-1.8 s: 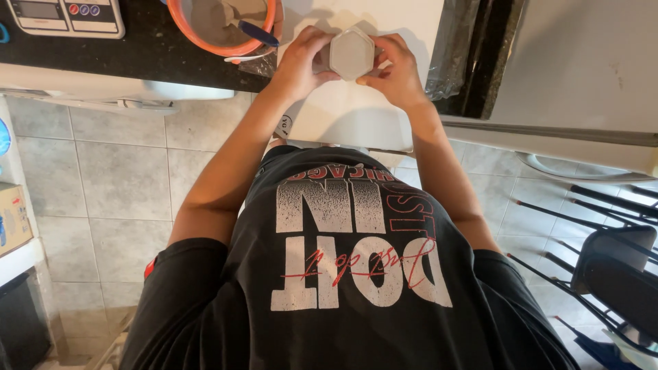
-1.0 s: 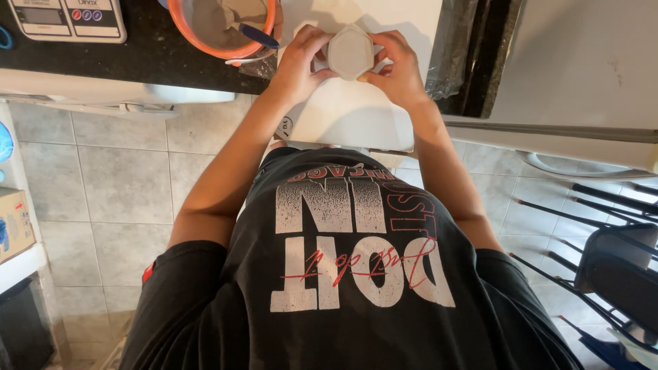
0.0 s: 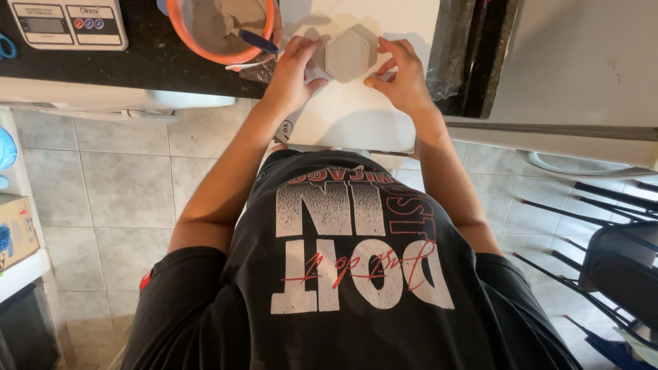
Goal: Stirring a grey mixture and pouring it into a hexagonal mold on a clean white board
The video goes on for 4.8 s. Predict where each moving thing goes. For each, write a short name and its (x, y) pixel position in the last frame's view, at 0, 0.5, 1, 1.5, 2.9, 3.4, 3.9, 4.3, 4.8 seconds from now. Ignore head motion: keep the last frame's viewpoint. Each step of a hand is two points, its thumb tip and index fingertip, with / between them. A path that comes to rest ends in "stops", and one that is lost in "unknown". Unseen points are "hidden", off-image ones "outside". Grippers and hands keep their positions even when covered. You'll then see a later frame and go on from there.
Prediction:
blue-handled metal spoon: (246, 35) (246, 35) (245, 23) outside (385, 25) (234, 34) stops
left hand: (326, 80)/(322, 39) (329, 78)/(327, 37) (282, 128)/(281, 114) (255, 116)/(256, 106) (283, 123)/(284, 112) (261, 118)/(255, 126) (285, 111)/(284, 130) (292, 114)/(291, 134) (291, 115)/(293, 138)
right hand: (367, 79)/(377, 38) (366, 78)/(375, 37) (241, 32)/(241, 10) outside (435, 38)/(424, 26) (368, 92)/(362, 70) (429, 124)/(422, 128) (426, 129)/(411, 148) (423, 129)/(404, 151)

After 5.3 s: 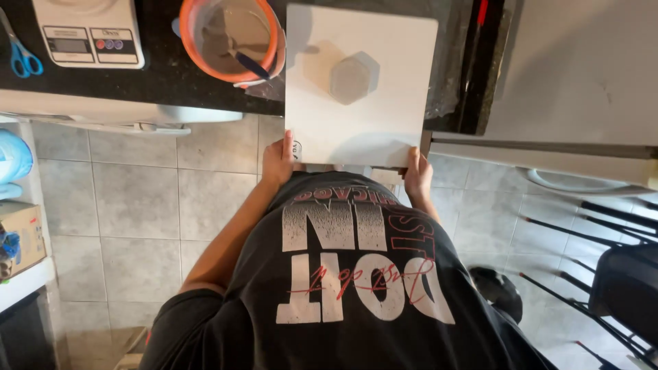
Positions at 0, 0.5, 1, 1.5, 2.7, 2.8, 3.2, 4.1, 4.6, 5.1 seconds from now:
left hand: (291, 130)/(295, 153) (252, 123)/(292, 132) (244, 124)/(293, 130) (251, 125)/(293, 134) (249, 128)/(294, 130) (251, 127)/(295, 129) (251, 125)/(294, 128) (250, 122)/(298, 125) (256, 124)/(298, 128) (256, 122)/(300, 127)
right hand: (416, 143)/(401, 161) (456, 141)/(417, 145) (459, 141)/(422, 149) (454, 140)/(419, 144) (452, 139)/(414, 139) (455, 140)/(415, 140) (456, 141)/(423, 146) (452, 137)/(407, 139) (446, 136)/(402, 138) (432, 161)/(401, 149)

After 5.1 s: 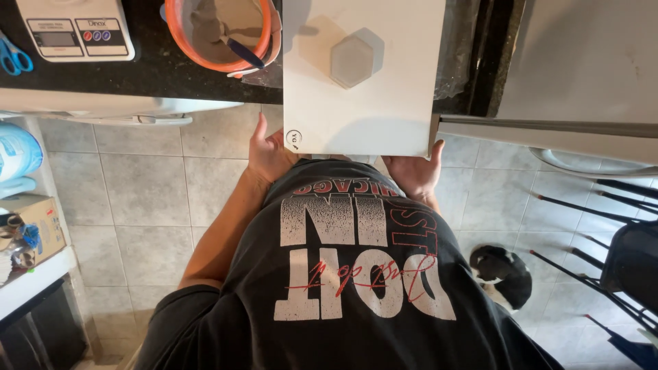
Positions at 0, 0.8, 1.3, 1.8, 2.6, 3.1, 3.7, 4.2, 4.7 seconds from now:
left hand: (254, 114)/(299, 118) (338, 94)/(313, 54) (344, 90)/(329, 40) (343, 88)/(339, 50) (353, 80)/(340, 34) (354, 89)/(335, 51) (346, 90)/(337, 45) (348, 94)/(328, 57) (350, 90)/(334, 48)
right hand: (440, 146)/(406, 134) (365, 93)/(390, 54) (353, 88)/(376, 38) (358, 91)/(369, 42) (365, 78)/(381, 38) (370, 78)/(376, 44) (365, 83)/(370, 45) (369, 80)/(374, 46) (352, 90)/(372, 50)

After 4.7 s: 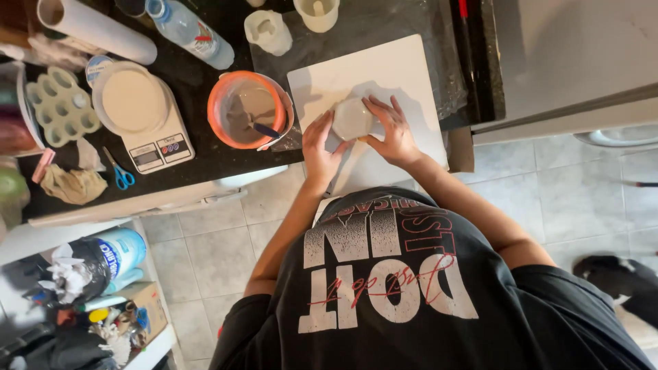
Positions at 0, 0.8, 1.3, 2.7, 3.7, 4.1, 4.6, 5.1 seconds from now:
left hand: (356, 139)/(332, 111) (357, 139)/(332, 114) (358, 133)/(336, 100) (348, 130)/(330, 99) (352, 139)/(325, 109) (357, 140)/(337, 109) (358, 141)/(334, 109) (309, 177)/(315, 195)
right hand: (358, 138)/(365, 102) (360, 138)/(360, 101) (362, 136)/(372, 96) (346, 134)/(363, 103) (364, 136)/(377, 96) (359, 144)/(373, 101) (359, 140)/(369, 102) (443, 153)/(437, 164)

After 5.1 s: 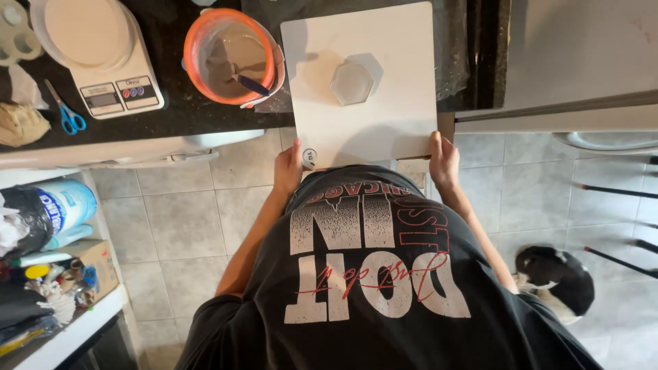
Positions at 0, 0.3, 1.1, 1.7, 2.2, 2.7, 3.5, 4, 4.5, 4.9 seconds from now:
left hand: (299, 141)/(302, 161) (299, 139)/(305, 165) (257, 142)/(306, 139) (268, 130)/(304, 131) (269, 141)/(306, 137) (269, 143)/(307, 137) (303, 152)/(327, 139) (301, 155)/(327, 145) (304, 159)/(324, 151) (300, 160)/(312, 153)
right hand: (439, 131)/(430, 142) (435, 135)/(423, 149) (484, 132)/(436, 133) (476, 126)/(433, 129) (480, 122)/(433, 134) (485, 122)/(435, 132) (438, 142)/(402, 138) (429, 140)/(399, 140) (445, 142)/(402, 138) (449, 139)/(407, 140)

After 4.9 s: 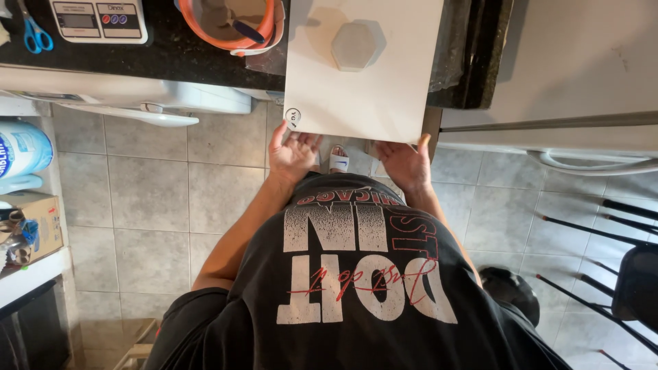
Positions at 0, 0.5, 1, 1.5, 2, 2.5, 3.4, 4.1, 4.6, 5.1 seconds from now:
blue-handled metal spoon: (240, 27) (240, 27) outside (239, 15) (306, 35) (374, 55) (403, 54) (243, 20) stops
left hand: (283, 126)/(297, 123) (272, 113)/(259, 103) (211, 51)/(228, 66) (215, 40)/(225, 59) (217, 40)/(229, 55) (279, 86)/(281, 91) (319, 103)/(319, 107) (310, 151)/(314, 157) (273, 129)/(282, 132) (270, 128)/(285, 132)
right hand: (433, 131)/(393, 127) (344, 107)/(356, 78) outside (224, 7)/(225, 9) outside (404, 62)/(397, 54) (441, 59)/(424, 53) (286, 88)/(288, 74) (429, 142)/(392, 133) (430, 142)/(394, 136)

